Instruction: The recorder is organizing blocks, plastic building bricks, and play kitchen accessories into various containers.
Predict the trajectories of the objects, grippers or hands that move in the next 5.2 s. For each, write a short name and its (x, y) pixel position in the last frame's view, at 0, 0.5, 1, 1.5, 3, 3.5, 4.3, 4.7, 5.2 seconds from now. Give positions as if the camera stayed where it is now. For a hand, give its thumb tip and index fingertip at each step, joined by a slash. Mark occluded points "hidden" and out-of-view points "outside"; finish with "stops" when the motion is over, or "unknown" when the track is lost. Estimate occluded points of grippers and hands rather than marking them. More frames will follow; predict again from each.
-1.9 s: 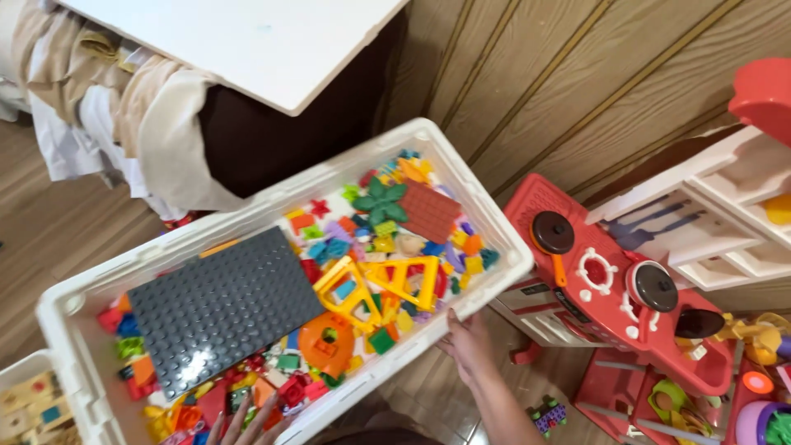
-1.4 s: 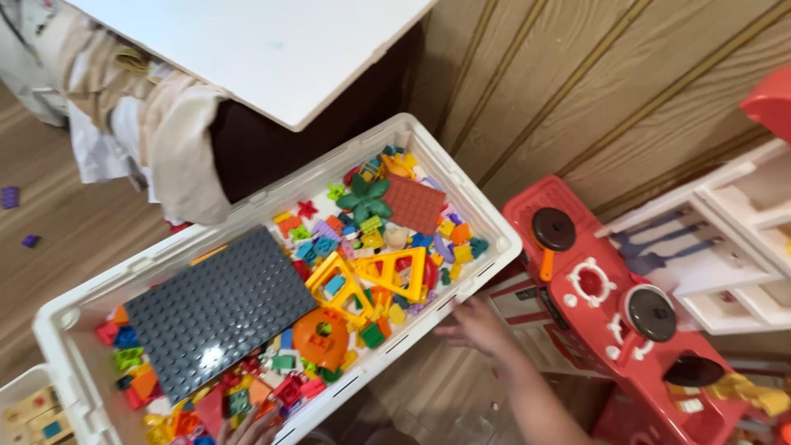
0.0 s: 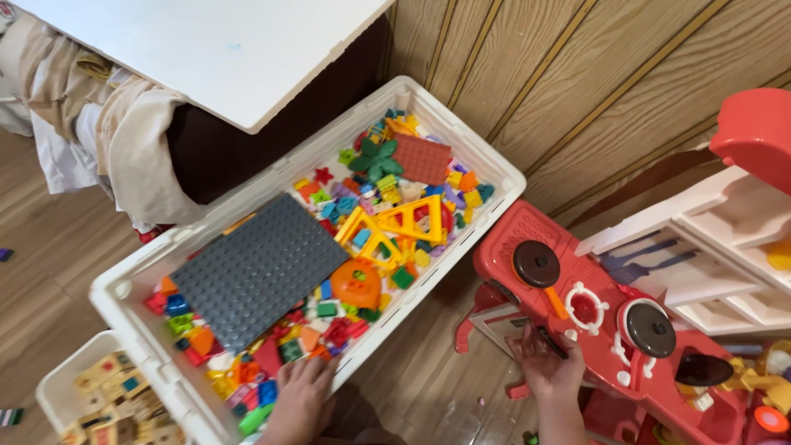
dark gray studded baseplate: (260, 272) (260, 272) (260, 272) (260, 272) (276, 268) (276, 260) (277, 256) (258, 259) (257, 246)
large white bin of building bricks: (315, 260) (324, 245) stops
red-brown studded plate: (421, 159) (421, 159) (421, 159) (356, 162) (319, 185) stops
green palm leaf piece: (376, 159) (376, 159) (376, 159) (329, 181) (288, 201) stops
yellow A-frame piece: (414, 219) (414, 219) (414, 219) hidden hidden (420, 240) (419, 238) (425, 246) (422, 221)
purple curved toy sausage: hidden hidden hidden (383, 162) hidden hidden (401, 189) (408, 191) (402, 235)
left hand: (329, 401)/(336, 358) (326, 348)/(318, 308) (306, 280)/(282, 238) (300, 283)/(282, 247) (312, 296)/(298, 260) (306, 284)/(295, 247) (304, 290)/(295, 250) (297, 279)/(282, 244) (375, 164)/(374, 150)
right hand: (564, 335)/(542, 328) (454, 241)/(446, 237) (426, 210)/(442, 203) (364, 177)/(371, 175) (372, 146)/(368, 138) (403, 209)/(411, 186) (400, 199)/(399, 198) (408, 200)/(415, 192) (398, 233)/(399, 211)

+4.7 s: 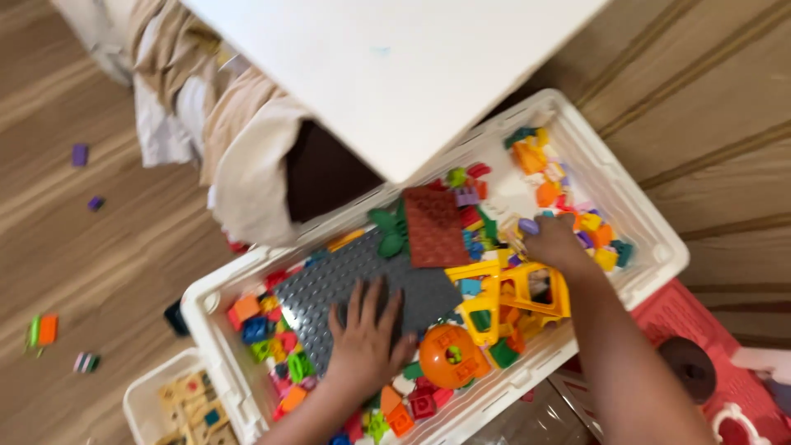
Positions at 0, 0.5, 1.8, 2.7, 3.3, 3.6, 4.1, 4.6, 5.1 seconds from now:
dark gray studded baseplate: (368, 297) (373, 286) (444, 265) (474, 242) (474, 242) (505, 223) (502, 197) (496, 187) (331, 260)
yellow A-frame piece: (534, 290) (558, 274) stops
blue toy sausage: hidden (527, 292) (562, 375) (579, 412) (577, 410) (560, 394) (558, 399) (577, 400) (567, 409)
teal curved toy sausage: hidden (546, 286) (584, 349) (602, 392) (599, 389) (578, 372) (577, 373) (598, 376) (585, 385)
purple curved toy sausage: (529, 226) (544, 302) (599, 361) (619, 405) (617, 402) (597, 382) (596, 383) (616, 388) (603, 396)
small red toy food piece: hidden hidden (536, 343) (560, 384) (558, 383) (542, 369) (540, 371) (554, 372) (544, 379)
lime green curved brick: (299, 365) hidden hidden (287, 332) (344, 335) stops
left hand: (416, 336)/(401, 288) (499, 189)/(499, 171) (439, 314)/(435, 271) (292, 356)/(283, 331) (447, 283)/(429, 267) (505, 282)/(472, 234) (441, 255)/(472, 198) (482, 174)/(472, 169) (229, 295)/(229, 281)
right hand: (528, 238)/(537, 228) (536, 295)/(544, 271) (569, 355)/(564, 331) (581, 397)/(581, 367) (578, 396)/(577, 368) (560, 379)/(558, 349) (557, 383)/(555, 350) (580, 387)/(574, 352) (568, 396)/(566, 364)

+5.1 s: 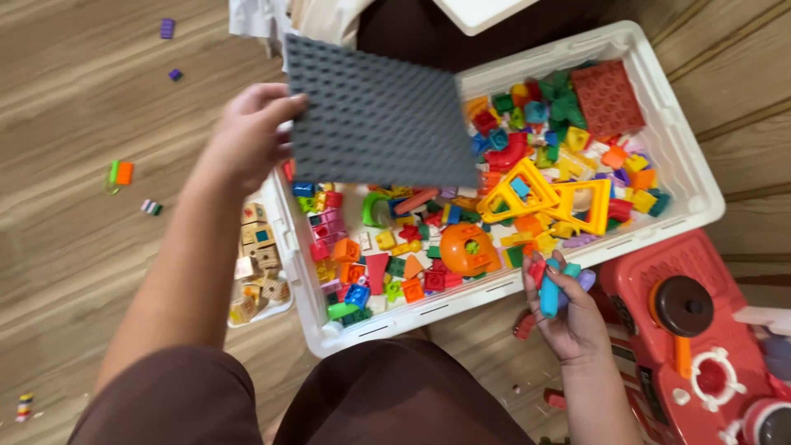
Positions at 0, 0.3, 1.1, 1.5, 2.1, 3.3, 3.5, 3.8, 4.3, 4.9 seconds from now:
dark gray studded baseplate: (378, 117) (312, 107) (434, 219) (435, 192) (429, 133) (380, 183) stops
blue toy sausage: (550, 288) (548, 282) (615, 317) (740, 399) (672, 319) hidden hidden hidden (378, 309) (492, 299)
teal curved toy sausage: (571, 271) (570, 265) (653, 314) (693, 344) (752, 389) hidden hidden hidden hidden (584, 299)
purple curved toy sausage: (585, 281) (583, 275) (658, 325) outside (711, 390) (507, 369) (504, 383) (468, 398) (478, 362) (568, 314)
small red toy food piece: (536, 271) (534, 267) (600, 295) hidden hidden (703, 365) stops
left hand: (300, 97)/(299, 92) (205, 85)/(209, 76) (382, 226)/(368, 206) (431, 257)/(441, 207) (404, 175)/(412, 152) (447, 310)/(449, 296) (435, 273)/(429, 249) (419, 295)/(402, 271) (381, 326)/(365, 300) (493, 329)/(494, 311)
right hand: (554, 274)/(559, 255) (551, 267)/(555, 250) (633, 307)/(634, 293) (768, 393)/(780, 391) (726, 379)/(737, 371) (495, 365)/(499, 370) (492, 374)/(492, 380) (459, 385)/(455, 388) (469, 353)/(466, 356) (556, 292)/(566, 282)

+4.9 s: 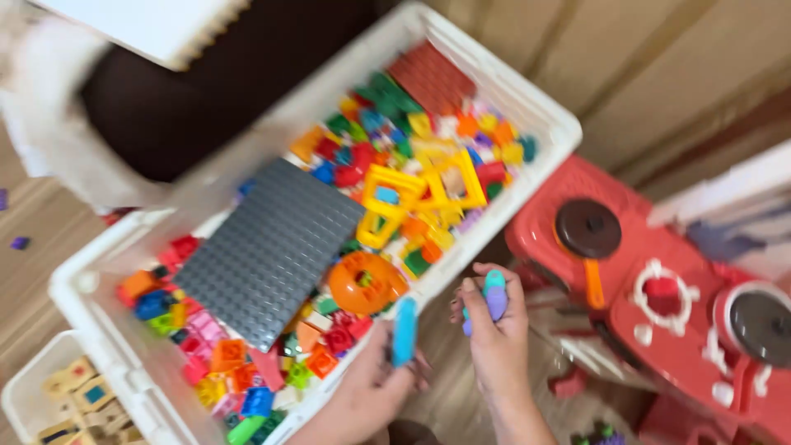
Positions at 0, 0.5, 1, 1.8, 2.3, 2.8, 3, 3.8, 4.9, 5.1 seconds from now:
dark gray studded baseplate: (272, 251) (272, 251) (272, 251) (272, 251) (263, 243) (211, 252) (231, 243) (293, 172) hidden hidden
yellow A-frame piece: (387, 205) (377, 202) (324, 210) stops
blue toy sausage: (404, 331) (271, 264) (310, 257) (342, 282) (359, 248) (148, 272) (30, 335) (58, 326) (306, 268) (336, 260)
teal curved toy sausage: (494, 282) (313, 263) hidden hidden hidden (318, 296) stops
purple curved toy sausage: (489, 307) (284, 305) (296, 282) hidden hidden hidden (94, 378) (79, 322) hidden hidden
left hand: (418, 368)/(414, 343) (268, 259)/(291, 267) (318, 266)/(298, 269) (329, 300)/(321, 276) (341, 273)/(336, 260) (167, 278)/(179, 278) (49, 334)/(90, 349) (87, 328)/(88, 336) (352, 256)/(353, 206) (321, 297)/(310, 255)
right hand: (464, 288)/(473, 271) (368, 206)/(400, 177) (420, 226)/(423, 217) (633, 286)/(652, 261) (549, 269)/(554, 249) (305, 315)/(289, 286) (271, 303)/(249, 289) (298, 256)/(274, 226) unknown

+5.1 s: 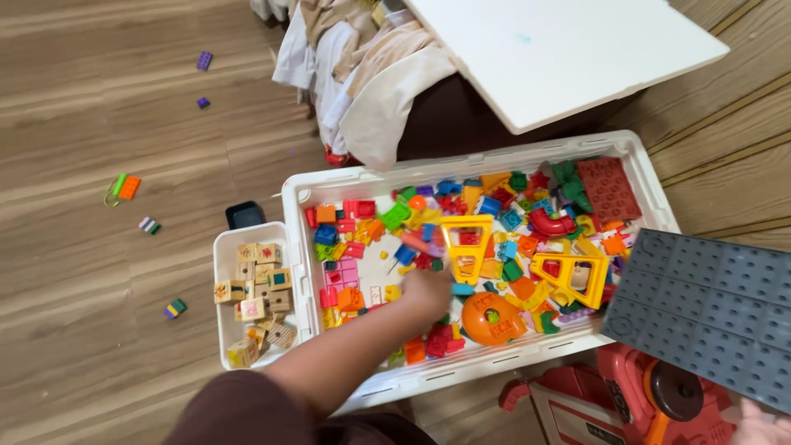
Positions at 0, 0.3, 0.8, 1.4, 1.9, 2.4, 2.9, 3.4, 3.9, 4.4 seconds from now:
dark gray studded baseplate: hidden (725, 259) (551, 268) (521, 266) (562, 234) (574, 224) (574, 224) (574, 224) (574, 224) (551, 246)
blue toy sausage: (461, 289) (386, 295) (413, 278) (390, 283) (407, 278) (423, 303) (417, 285) (461, 305) (440, 225) (452, 162)
teal curved toy sausage: (429, 304) (429, 304) (429, 304) (429, 304) (429, 304) (431, 302) (434, 299) (434, 275) (433, 249) hidden
left hand: (434, 309)/(441, 271) (364, 309)/(370, 278) (404, 293)/(399, 259) (377, 294)/(379, 263) (408, 300)/(392, 266) (425, 329)/(407, 288) (424, 301)/(410, 301) (439, 312)/(439, 296) (452, 249)/(443, 254) (457, 177)/(444, 175)

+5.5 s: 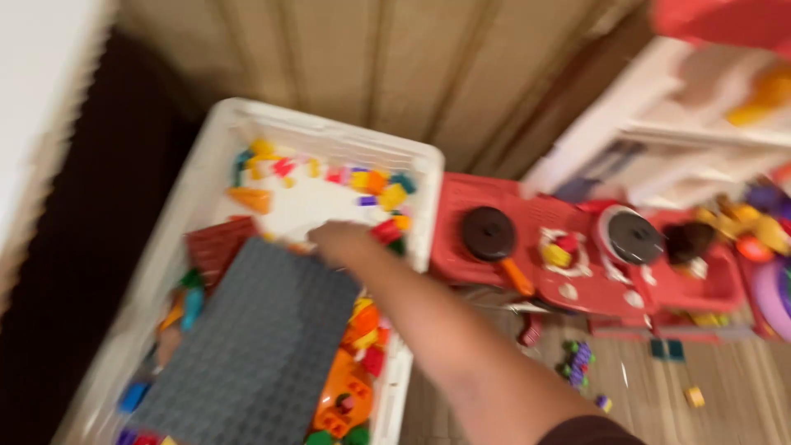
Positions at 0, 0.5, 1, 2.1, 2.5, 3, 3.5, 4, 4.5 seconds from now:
purple curved toy sausage: hidden (466, 296) (590, 424) hidden hidden outside outside outside outside
right hand: (325, 253)/(315, 241) (462, 308)/(457, 275) (638, 398)/(602, 379) outside outside outside/(724, 434) outside outside outside

